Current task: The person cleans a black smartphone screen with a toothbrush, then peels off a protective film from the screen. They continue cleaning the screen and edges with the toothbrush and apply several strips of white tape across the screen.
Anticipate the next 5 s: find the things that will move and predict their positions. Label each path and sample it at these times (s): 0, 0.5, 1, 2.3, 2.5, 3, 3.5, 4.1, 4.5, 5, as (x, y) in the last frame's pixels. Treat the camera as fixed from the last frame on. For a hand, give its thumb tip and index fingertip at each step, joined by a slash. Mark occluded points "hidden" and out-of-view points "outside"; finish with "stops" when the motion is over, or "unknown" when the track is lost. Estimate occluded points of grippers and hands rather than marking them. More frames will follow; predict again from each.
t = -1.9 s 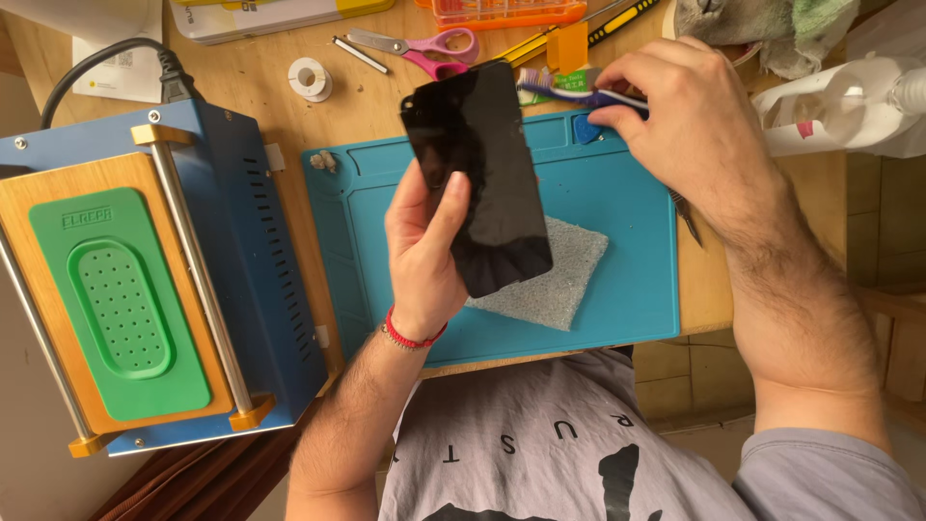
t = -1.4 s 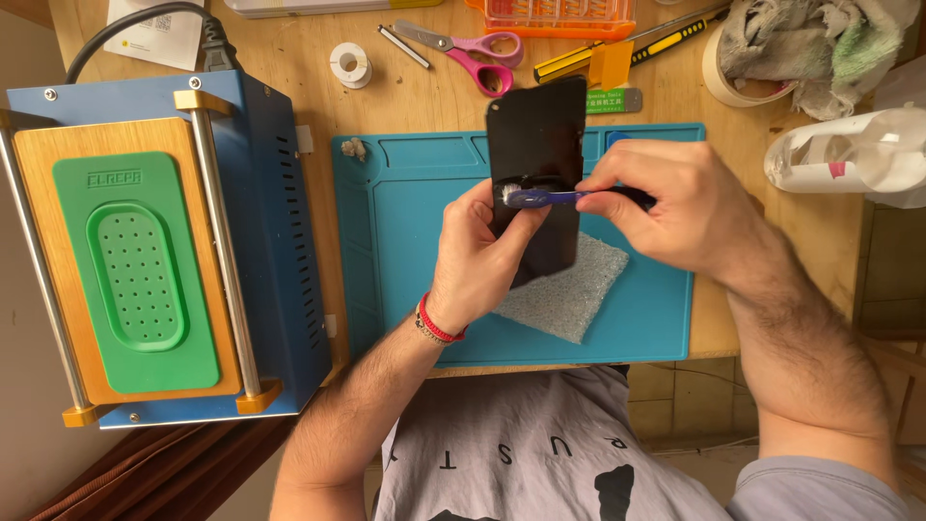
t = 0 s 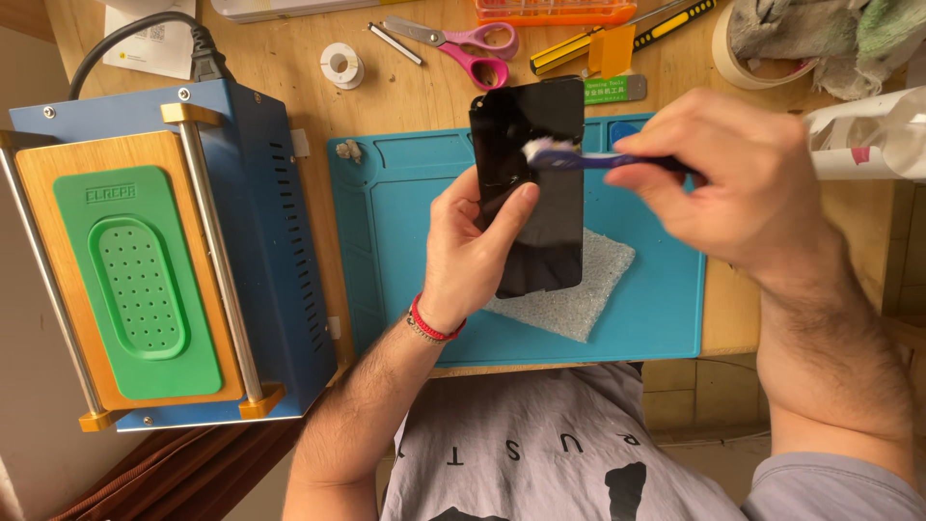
black smartphone screen panel: (532, 185) (546, 195) (541, 201) (499, 215) (512, 218) (508, 221) (512, 221) (511, 223) (524, 230) (560, 259)
blue and white toothbrush: (629, 159) (613, 187) (610, 189) (623, 160) (630, 177) (663, 135) (631, 165) (653, 133) (699, 90) (669, 136)
left hand: (530, 190)/(532, 182) (544, 212)/(521, 222) (543, 213)/(539, 202) (524, 195)/(522, 187) (536, 201)/(531, 195) (536, 208)/(519, 225) (540, 211)/(545, 194) (535, 209)/(519, 228) (548, 210)/(517, 233) (585, 243)/(565, 241)
right hand: (605, 171)/(622, 150) (591, 197)/(638, 178) (583, 194)/(636, 184) (604, 155)/(602, 166) (599, 173)/(599, 178) (638, 126)/(639, 146) (614, 156)/(602, 177) (628, 131)/(628, 143) (699, 73)/(677, 114) (625, 126)/(618, 135)

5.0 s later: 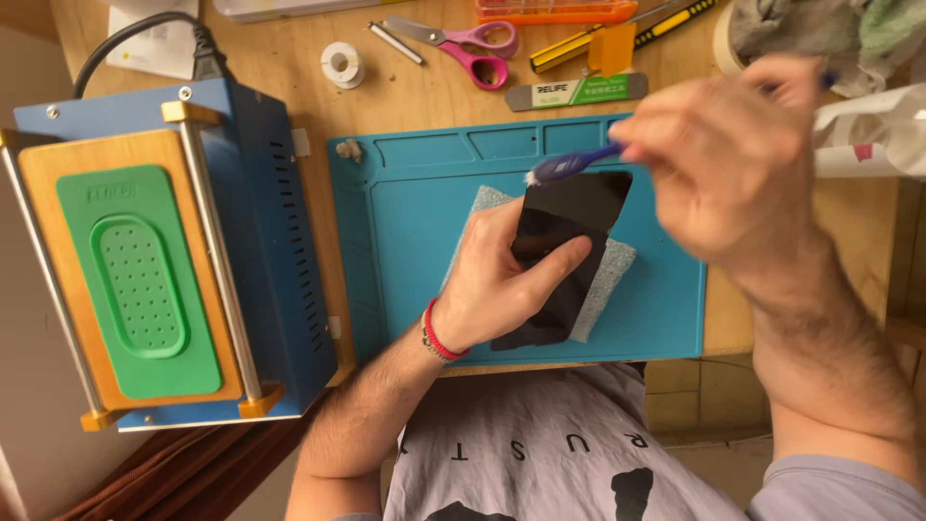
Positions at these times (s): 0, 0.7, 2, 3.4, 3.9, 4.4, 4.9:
black smartphone screen panel: (557, 258) (555, 282) (570, 286) (569, 310) (572, 313) (563, 328) (563, 335)
blue and white toothbrush: (666, 133) (659, 148) (717, 107) (589, 170) stops
left hand: (583, 241)/(563, 240) (581, 269)/(595, 223) (582, 284)/(565, 288) (583, 319)/(563, 316) (583, 323)/(562, 317) (582, 343)/(581, 339) (580, 354)/(569, 339)
right hand: (621, 123)/(615, 133) (596, 143)/(586, 173) (695, 81)/(678, 104) (654, 126)/(679, 157) (594, 234)/(588, 232) (604, 269)/(591, 254) (603, 260)/(602, 265)

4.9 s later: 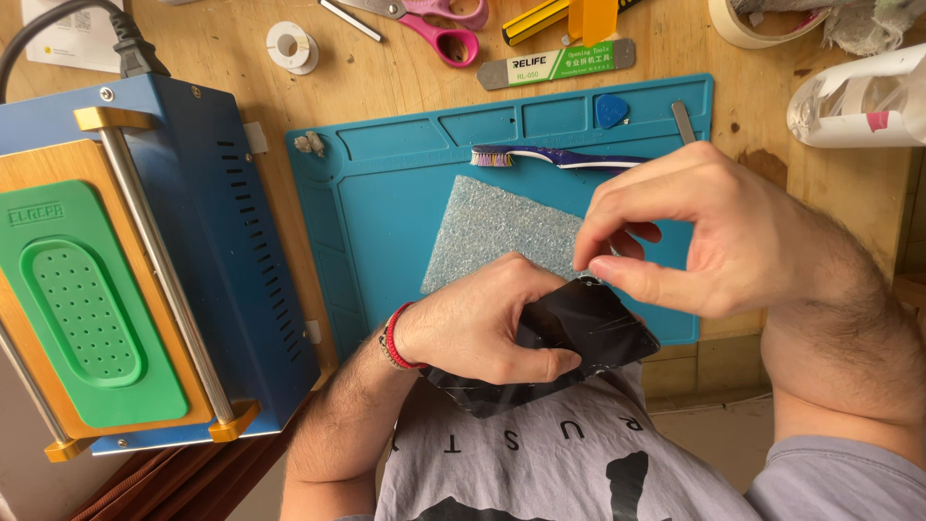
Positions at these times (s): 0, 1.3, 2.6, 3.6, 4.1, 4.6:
black smartphone screen panel: (553, 342) (552, 333) (547, 288) (562, 287) stops
left hand: (572, 361)/(560, 346) (570, 343)/(543, 326) (574, 286)/(575, 261) (492, 218)/(522, 198) (531, 220)/(535, 229) (545, 227)/(536, 196)
right hand: (593, 263)/(592, 268) (591, 260)/(589, 266) (622, 126)/(607, 26) (546, 262)/(551, 236) (545, 262)/(547, 233) (551, 259)/(550, 229)

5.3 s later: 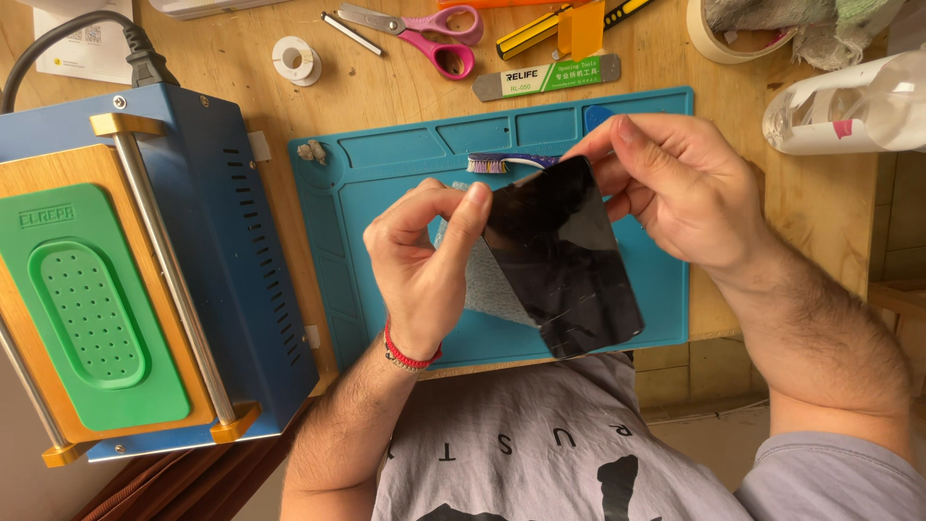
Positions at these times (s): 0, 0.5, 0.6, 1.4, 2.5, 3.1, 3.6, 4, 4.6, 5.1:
black smartphone screen panel: (560, 258) (533, 228) (532, 237) (526, 228) (549, 201) (559, 248) (575, 203) (587, 226) (536, 179) (556, 188)
left hand: (481, 189)/(479, 234) (509, 204)/(467, 131) (536, 208)/(487, 140) (465, 185)/(457, 181) (533, 217)/(534, 201) (362, 187)/(412, 201) (563, 251)/(563, 208) (559, 270)/(551, 257) (481, 188)/(471, 238) (510, 207)/(504, 242)
right hand: (617, 125)/(563, 163) (569, 168)/(568, 168) (570, 165)/(565, 179) (555, 260)/(532, 202) (561, 188)/(554, 143) (596, 166)/(620, 173) (641, 95)/(656, 126) (611, 108)/(602, 113) (529, 245)/(524, 168) (577, 210)/(563, 107)

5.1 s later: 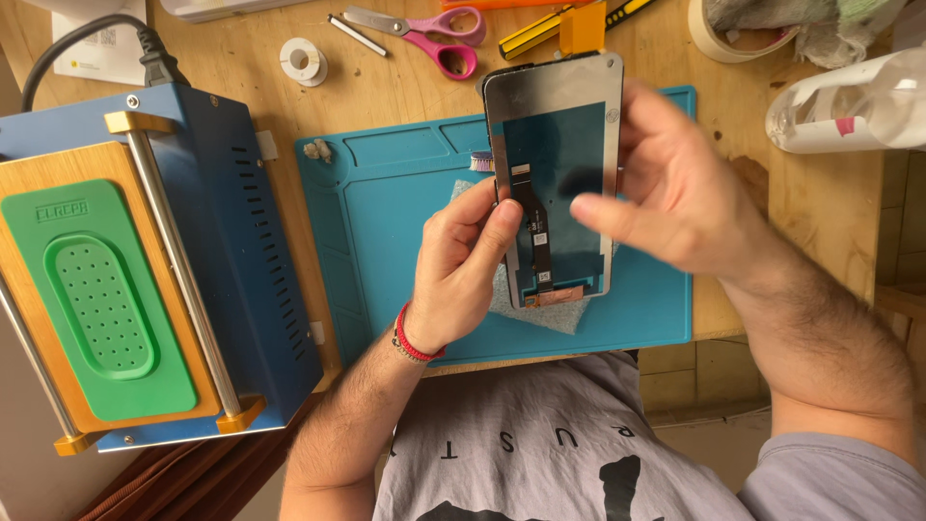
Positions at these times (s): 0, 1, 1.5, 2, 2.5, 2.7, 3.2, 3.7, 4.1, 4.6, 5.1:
black smartphone screen panel: (557, 185) (558, 179) (558, 179) (559, 178) (561, 179) (560, 178) (559, 179) (555, 190) (531, 175) (521, 171) (547, 194)
left hand: (512, 204)/(507, 239) (521, 213)/(539, 224) (520, 209)/(519, 240) (521, 211)/(515, 244) (521, 210)/(513, 245) (525, 210)/(518, 242) (523, 209)/(511, 244) (520, 204)/(512, 243) (488, 190)/(488, 232) (482, 195)/(502, 189) (496, 206)/(519, 221)
right hand: (578, 207)/(564, 107) (561, 207)/(569, 151) (569, 209)/(566, 146) (564, 208)/(563, 138) (566, 208)/(565, 137) (560, 207)/(571, 144) (566, 210)/(567, 144) (574, 192)/(546, 136) (743, 32)/outside (543, 173)/(578, 160) (653, 63)/(637, 76)

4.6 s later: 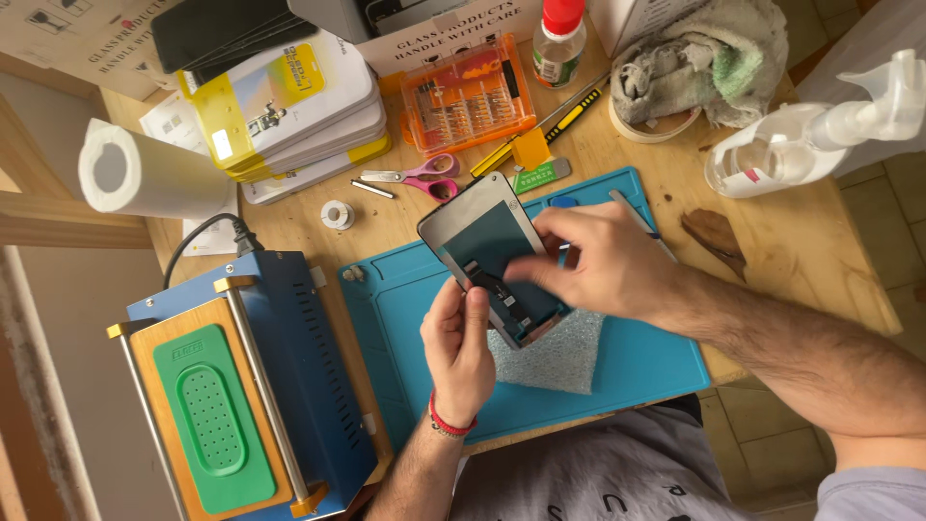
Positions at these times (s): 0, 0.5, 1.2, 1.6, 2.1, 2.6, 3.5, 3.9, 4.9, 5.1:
black smartphone screen panel: (498, 263) (527, 276) (536, 336) (450, 310) (488, 320) (508, 319) (526, 337) (515, 336) (491, 366) (515, 366)
blue and white toothbrush: (464, 261) (464, 261) (464, 261) (532, 248) (592, 169) (557, 260) (602, 226) (629, 197) (566, 211) (533, 258)
left hand: (475, 286)/(491, 279) (488, 293)/(509, 301) (543, 307)/(512, 333) (412, 293)/(413, 270) (469, 294)/(459, 317) (510, 303)/(509, 305) (527, 313)/(526, 307) (514, 318)/(517, 306) (481, 355)/(477, 339) (498, 355)/(494, 345)
right hand: (509, 263)/(536, 248) (563, 174)/(557, 184) (525, 240)/(511, 243) (523, 272)/(524, 247) (575, 179)/(590, 153) (530, 282)/(545, 269) (544, 263)/(575, 243) (586, 194)/(608, 182) (533, 227)/(542, 214) (505, 271)/(516, 272)

